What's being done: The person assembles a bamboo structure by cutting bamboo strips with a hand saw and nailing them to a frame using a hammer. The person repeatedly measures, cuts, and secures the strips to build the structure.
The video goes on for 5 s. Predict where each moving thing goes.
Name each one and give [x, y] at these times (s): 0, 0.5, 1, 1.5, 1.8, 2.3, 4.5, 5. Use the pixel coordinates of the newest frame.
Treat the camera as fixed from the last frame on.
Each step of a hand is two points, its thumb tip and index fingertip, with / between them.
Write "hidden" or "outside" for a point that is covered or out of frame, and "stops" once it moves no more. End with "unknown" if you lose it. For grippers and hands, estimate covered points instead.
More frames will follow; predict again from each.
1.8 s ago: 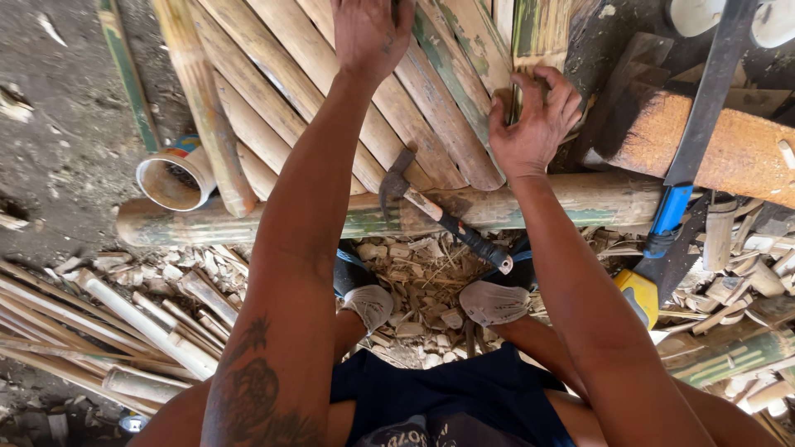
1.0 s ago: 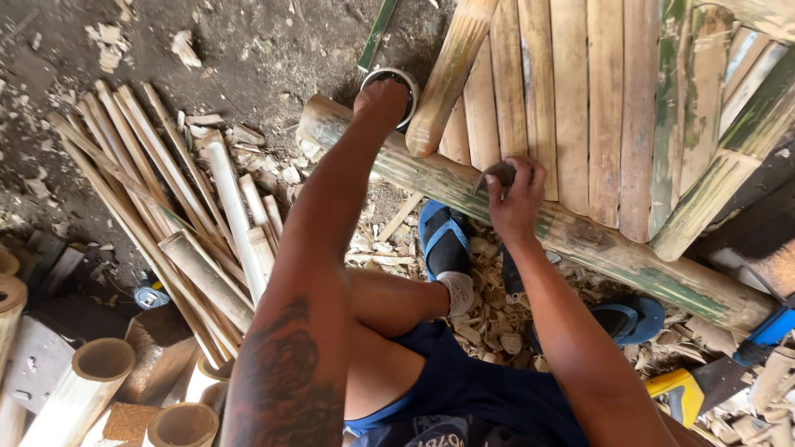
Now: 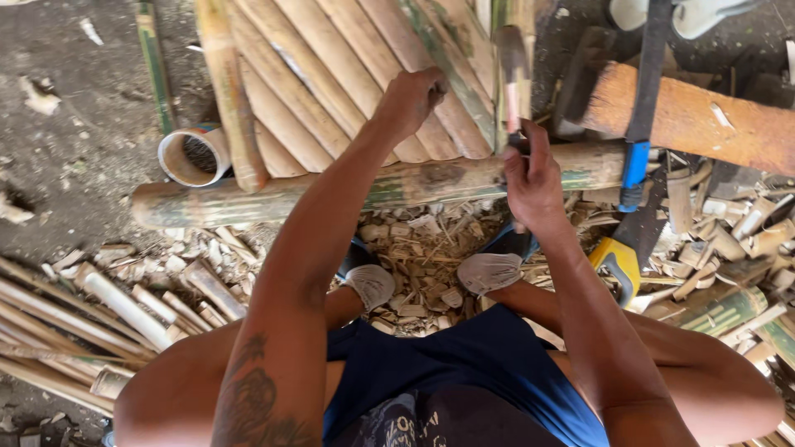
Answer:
claw hammer with orange and black handle: [515, 130] [562, 142] [567, 154] [535, 140] [527, 153] [416, 152] outside outside
left hand: [436, 98]/[438, 90] [494, 81]/[495, 76] [487, 75]/[503, 58] [488, 64]/[507, 43] [477, 73]/[510, 44] [265, 108]/[271, 99] unknown
right hand: [509, 154]/[517, 134] [559, 158]/[564, 150] [554, 157]/[552, 147] [537, 156]/[532, 152] [522, 160]/[527, 155] [421, 159]/[425, 157] [487, 31]/outside [479, 16]/outside

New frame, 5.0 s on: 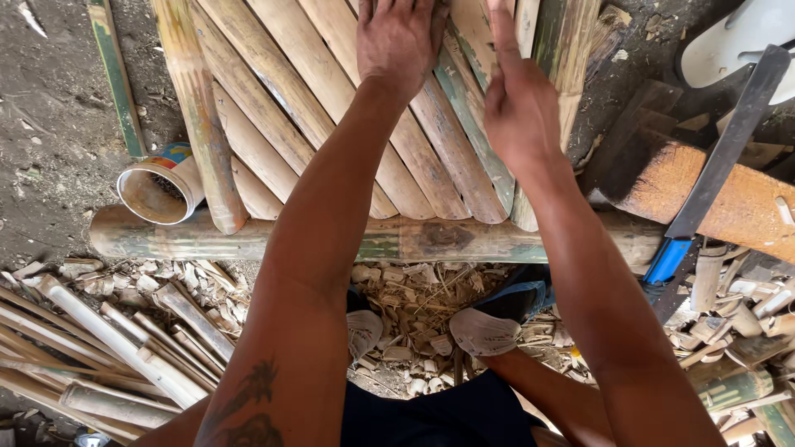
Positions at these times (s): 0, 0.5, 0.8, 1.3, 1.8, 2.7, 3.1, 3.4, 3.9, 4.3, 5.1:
claw hammer with orange and black handle: [502, 43] [499, 41] [512, 51] [465, 316] stops
orange wooden plank: [733, 201] [733, 201] [733, 201] [733, 201] [733, 201] [733, 201] [733, 201] [733, 201] outside outside outside
left hand: [440, 12]/outside outside outside [502, 148]/[515, 128] [666, 315]/[678, 298] [617, 302]/[614, 277] [624, 305]/[629, 278] [676, 281]/[689, 257] [659, 237]/[682, 222] [661, 217]/[662, 169] [641, 192]/[570, 132]
right hand: [507, 69]/[521, 13] [502, 56]/[523, 8] [502, 70]/[526, 23] [513, 200]/[509, 183] outside [605, 307]/[598, 291] [630, 301]/[626, 287] [719, 278]/[723, 270] [728, 201]/[730, 218] [739, 190]/[699, 191] [740, 147]/[697, 131]

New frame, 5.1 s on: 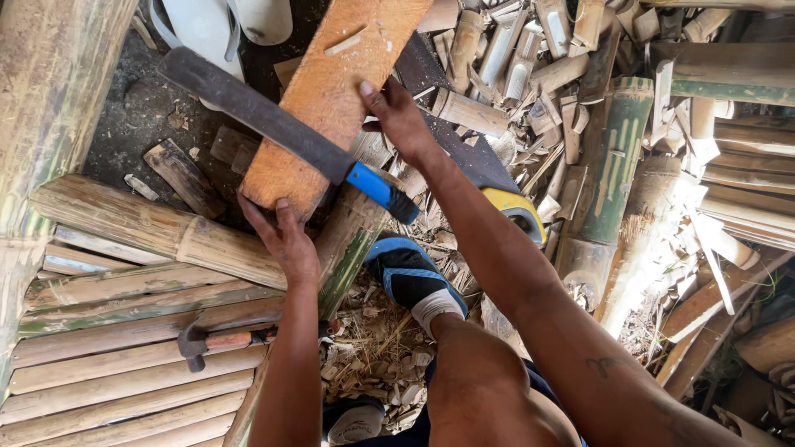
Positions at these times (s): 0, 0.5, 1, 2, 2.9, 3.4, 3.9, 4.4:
machete with blue handle: [288, 132] [288, 132] [288, 132] [422, 166] [306, 160] [311, 151] [299, 147] [325, 133]
orange wooden plank: [335, 81] [349, 104] [310, 214] stops
short flat bamboo slat: hidden [529, 60] [346, 203] [221, 162] [347, 168] [348, 170] [342, 169] [325, 170]
left hand: [282, 204]/[239, 193] [283, 193]/[242, 176] [383, 225]/[378, 207] [215, 175]/[218, 162] [355, 202]/[341, 189] [353, 203]/[335, 186] [351, 206]/[325, 184] [336, 203]/[318, 190]
right hand: [369, 92]/[366, 87] [496, 104]/[516, 99] [394, 217]/[393, 178] [468, 224]/[487, 217] [365, 185]/[367, 165] [375, 175]/[377, 154] [366, 179]/[369, 151] [379, 179]/[386, 158]

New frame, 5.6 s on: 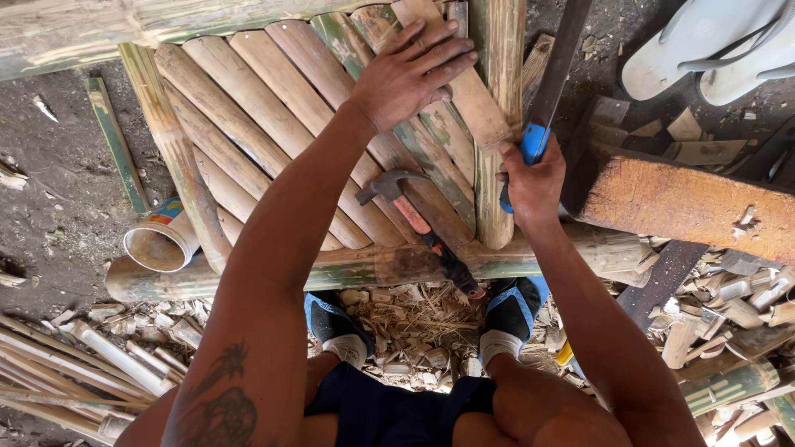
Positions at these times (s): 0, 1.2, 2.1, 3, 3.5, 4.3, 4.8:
machete with blue handle: [553, 81] [484, 146] [483, 176] outside [602, 112] [644, 106] [635, 117]
short flat bamboo slat: [457, 77] [439, 63] [455, 59] [558, 152] [555, 166] [571, 146] [564, 135]
left hand: [449, 99]/[479, 51] [425, 74]/[439, 38] [429, 58]/[443, 35] [532, 189]/[520, 169] [534, 207]/[521, 187] [554, 196]/[544, 169] [538, 131]/[540, 105]
right hand: [506, 144]/[519, 143] [490, 232]/[509, 197] [492, 253]/[505, 241] [724, 283]/[741, 255] [588, 177]/[611, 165] [620, 164]/[654, 154] [604, 189]/[631, 171]

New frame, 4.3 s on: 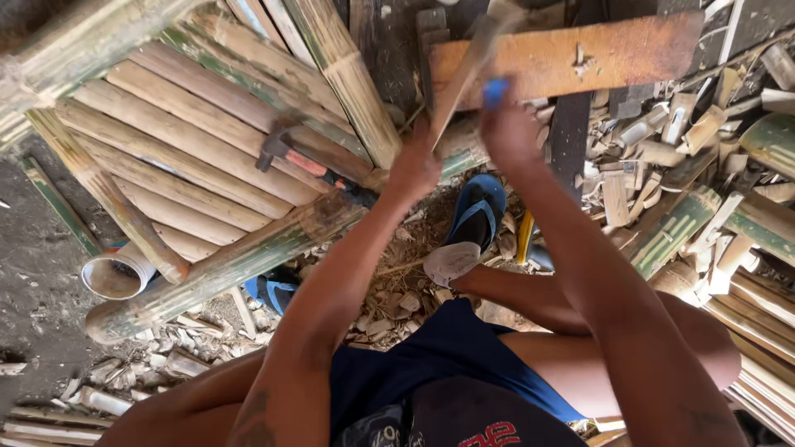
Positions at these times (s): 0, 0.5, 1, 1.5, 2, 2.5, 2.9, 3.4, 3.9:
machete with blue handle: [487, 50] [486, 61] [488, 60] [629, 62] [466, 56] [469, 64] [568, 56] [543, 52] [532, 51]
short flat bamboo slat: [450, 99] [438, 90] [459, 83] [462, 81] [452, 85] stops
left hand: [449, 145]/[437, 125] [416, 91]/[412, 70] [423, 80]/[433, 61] [426, 85]/[436, 65] [423, 74]/[443, 51] [421, 77]/[437, 54] [417, 75]/[429, 57] stops
right hand: [488, 102]/[510, 87] [484, 127]/[499, 106] [483, 102]/[504, 93] [530, 102]/[552, 95] [478, 102]/[489, 85] [475, 117]/[489, 101] [525, 113]/[536, 101] [520, 99]/[528, 88] [509, 95]/[520, 90]

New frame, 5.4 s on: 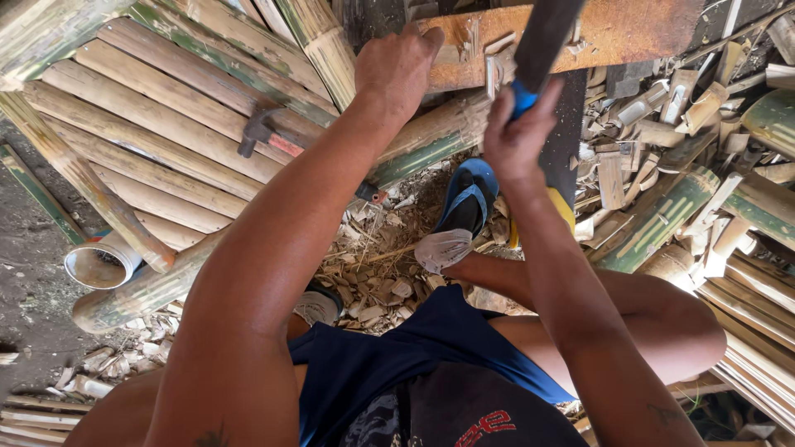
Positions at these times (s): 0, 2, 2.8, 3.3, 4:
claw hammer with orange and black handle: [302, 153] [302, 153] [168, 285] [210, 290] [274, 239]
machete with blue handle: [544, 40] [525, 124] stops
short flat bamboo slat: [447, 52] [318, 31] [318, 31] [318, 31] hidden
left hand: [408, 60]/[422, 34] [254, 35]/[243, 16] [155, 225]/[153, 222] [152, 227]/[160, 226] [140, 175]/[139, 173]
right hand: [507, 87]/[525, 83] [343, 45]/[349, 9] [237, 236]/[244, 209] [263, 244]/[273, 231] [322, 184]/[330, 171]

